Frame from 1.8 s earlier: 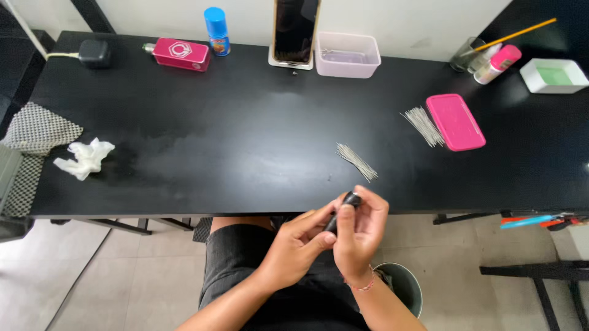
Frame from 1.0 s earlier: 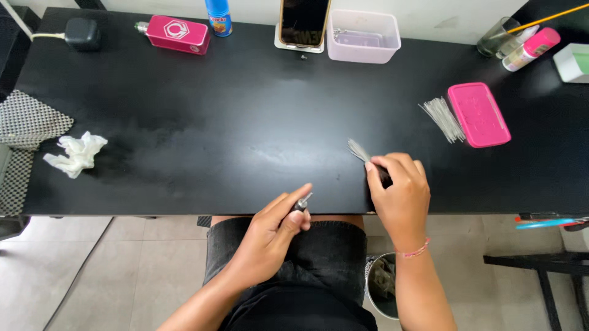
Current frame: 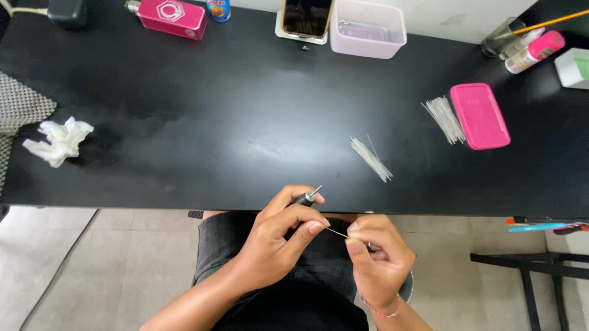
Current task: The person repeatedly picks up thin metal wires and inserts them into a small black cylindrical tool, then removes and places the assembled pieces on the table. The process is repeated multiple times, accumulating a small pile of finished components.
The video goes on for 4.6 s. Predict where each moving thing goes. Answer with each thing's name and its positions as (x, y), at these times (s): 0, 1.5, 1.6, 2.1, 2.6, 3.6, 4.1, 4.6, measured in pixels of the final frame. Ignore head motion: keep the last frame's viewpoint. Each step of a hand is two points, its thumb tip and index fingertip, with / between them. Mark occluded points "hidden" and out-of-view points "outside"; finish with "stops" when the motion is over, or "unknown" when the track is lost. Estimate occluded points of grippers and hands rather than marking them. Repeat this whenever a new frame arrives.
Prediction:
black coiling tool with metal rod: (305, 200) (306, 246) (299, 233) (307, 236) (306, 237) (305, 229) (311, 230) (327, 234)
black cylindrical winding cap: (372, 246) hidden (362, 227) (353, 237) (351, 236) (347, 244) (347, 245) (342, 243)
thin metal wire: (337, 233) (323, 247) (325, 216) (331, 212) (327, 211) (332, 269) (339, 227) (332, 236)
left hand: (316, 223)/(325, 224) (306, 253)/(329, 248) (304, 240)/(320, 228) (321, 247)/(324, 230) (318, 246)/(320, 229) (324, 240)/(332, 230) (318, 233)/(330, 227) (319, 232)/(317, 244)
right hand: (354, 234)/(354, 240) (351, 248)/(348, 252) (373, 214)/(370, 232) (342, 252)/(353, 234) (352, 242)/(352, 231) (341, 217)/(359, 262) (340, 255)/(350, 238) (349, 232)/(345, 215)

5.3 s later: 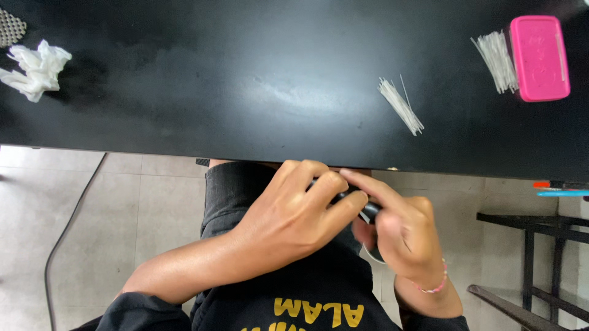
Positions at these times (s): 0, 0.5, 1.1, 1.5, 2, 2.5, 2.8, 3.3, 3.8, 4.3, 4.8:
black coiling tool with metal rod: (339, 193) (330, 192) (338, 198) (345, 201) (334, 197) (332, 196) (332, 196) (331, 197) (319, 197) (316, 131) (306, 112)
black cylindrical winding cap: (370, 211) (367, 210) (366, 221) (363, 204) (371, 219) (372, 213) (367, 204) (363, 218) (380, 213) (417, 141) (421, 135)
thin metal wire: (353, 201) (352, 205) (349, 204) (347, 203) hidden hidden hidden hidden (360, 210) (342, 129) (331, 78)
left hand: (352, 194)/(355, 196) (335, 191)/(327, 211) (351, 201)/(360, 191) (342, 196)/(354, 188) (339, 191)/(352, 199) (351, 199)/(361, 191) (332, 190)/(341, 191) (349, 194)/(344, 199) (355, 248)/(349, 224) (326, 160)/(318, 138) (323, 124)/(303, 115)
right hand: (387, 204)/(351, 169) (386, 194)/(384, 180) (379, 208)/(360, 167) (362, 220)/(367, 218) (394, 199)/(369, 178) (414, 231)/(358, 176) (356, 211)/(370, 190) (387, 219)/(359, 181) (403, 181)/(339, 164) (407, 128)/(403, 112) (419, 113)/(419, 120)

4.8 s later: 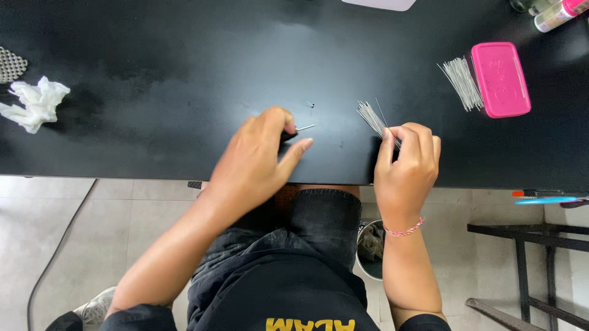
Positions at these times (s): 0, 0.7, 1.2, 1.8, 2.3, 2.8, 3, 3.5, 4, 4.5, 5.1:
black coiling tool with metal rod: (290, 134) (314, 191) (325, 239) (326, 236) (322, 214) (320, 210) (320, 209) (324, 203) (324, 202) (339, 209) (324, 209)
black cylindrical winding cap: (396, 152) hidden hidden hidden (376, 214) (371, 213) (367, 212) (363, 217) (365, 215) (357, 219) (354, 230)
thin metal wire: hidden (356, 188) (357, 247) (330, 247) (348, 184) (342, 180) (340, 180) (355, 243) (350, 229) (346, 214) (342, 211)
left hand: (306, 144)/(287, 137) (306, 195)/(304, 179) (310, 228)/(311, 228) (319, 244)/(348, 243) (335, 225)/(342, 205) (333, 218)/(338, 203) (332, 219)/(338, 202) (337, 215)/(347, 203) (331, 199)/(348, 190) (329, 205)/(322, 217) (338, 205)/(343, 200)
right hand: (393, 131)/(393, 138) (387, 201)/(388, 199) (378, 253)/(376, 243) (367, 243)/(369, 243) (382, 226)/(383, 203) (374, 218)/(371, 211) (365, 220)/(376, 208) (362, 188)/(368, 236) (355, 218)/(367, 211) (373, 199)/(371, 177) (358, 222)/(347, 191)

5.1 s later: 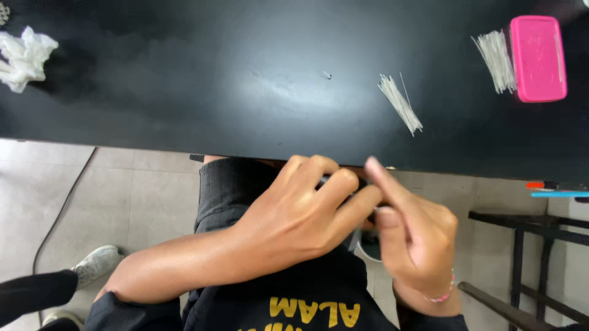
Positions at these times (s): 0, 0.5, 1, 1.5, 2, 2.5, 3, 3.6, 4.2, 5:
black coiling tool with metal rod: (342, 193) (352, 194) (342, 191) (339, 190) (341, 194) (343, 191) (336, 180) (351, 182) (327, 167) (330, 87)
black cylindrical winding cap: (373, 217) (370, 198) (379, 217) (380, 209) (380, 217) (379, 215) (373, 202) (375, 209) (446, 155) (428, 129)
thin metal wire: (361, 196) (358, 193) hidden hidden hidden hidden (359, 191) hidden hidden (352, 104)
left hand: (359, 190)/(364, 184) (346, 182)/(361, 176) (346, 179)/(354, 195) (339, 174)/(353, 188) (362, 192)/(350, 204) (359, 187)/(344, 206) (352, 187)/(334, 201) (352, 183)/(372, 174) (335, 181)/(341, 146) (344, 115)/(344, 83)
right hand: (379, 210)/(367, 173) (360, 211)/(374, 208) (404, 198)/(374, 170) (398, 218)/(371, 177) (405, 189)/(383, 162) (392, 199)/(350, 162) (369, 207)/(397, 173) (387, 189)/(373, 152) (439, 159)/(459, 141) (420, 104)/(415, 111)

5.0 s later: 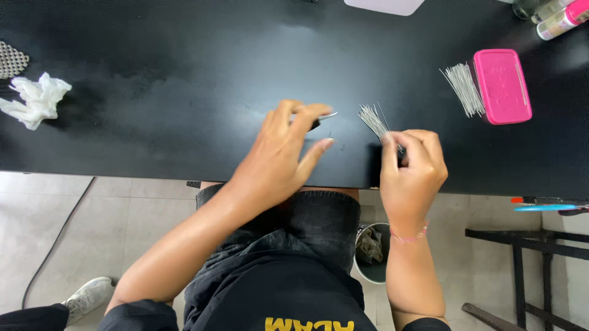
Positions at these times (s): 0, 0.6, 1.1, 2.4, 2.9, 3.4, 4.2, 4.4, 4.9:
black coiling tool with metal rod: (313, 122) (338, 215) (335, 238) (327, 211) (328, 211) (327, 198) (340, 207) (329, 206) (325, 205)
black cylindrical winding cap: (402, 156) hidden hidden (371, 217) (359, 221) (360, 209) (366, 229) (368, 224) (363, 223)
thin metal wire: hidden hidden (365, 252) (353, 183) (339, 247) (344, 233) (340, 249) (340, 253) (346, 225)
left hand: (326, 145)/(325, 118) (324, 209)/(327, 200) (323, 227)/(324, 227) (342, 220)/(347, 205) (345, 224)/(345, 209) (335, 200)/(346, 192) (338, 204)/(340, 215) (350, 206)/(334, 216) (330, 196)/(340, 200)
right hand: (393, 134)/(390, 140) (399, 227)/(406, 225) (383, 259)/(384, 249) (382, 215)/(373, 212) (369, 200)/(373, 226) (358, 220)/(366, 205) (381, 200)/(363, 190) (379, 221)/(360, 198) (358, 228)/(363, 196)

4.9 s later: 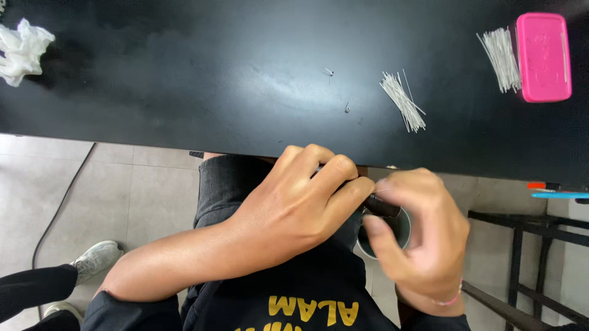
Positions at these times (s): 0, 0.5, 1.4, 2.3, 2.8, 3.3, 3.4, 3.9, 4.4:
black coiling tool with metal rod: (342, 186) (348, 197) (341, 188) (340, 186) (348, 194) (336, 190) (334, 187) (331, 105) (322, 116)
black cylindrical winding cap: (383, 207) (385, 221) (374, 207) (383, 207) (382, 219) (394, 211) (394, 213) (419, 137) (418, 129)
thin metal wire: (364, 209) hidden hidden (366, 215) (376, 216) (388, 216) (389, 215) (368, 124) (358, 77)
left hand: (349, 177)/(360, 181) (384, 205)/(367, 199) (347, 187)/(332, 207) (348, 181)/(366, 181) (369, 191)/(365, 193) (381, 246)/(374, 218) (375, 238)/(368, 224) (332, 122)/(318, 109) (336, 125)/(316, 118)
right hand: (377, 212)/(385, 177) (404, 197)/(380, 173) (392, 197)/(411, 155) (379, 210)/(384, 175) (404, 191)/(383, 161) (428, 182)/(363, 152) (424, 184)/(366, 151) (403, 116)/(406, 109) (410, 106)/(411, 113)

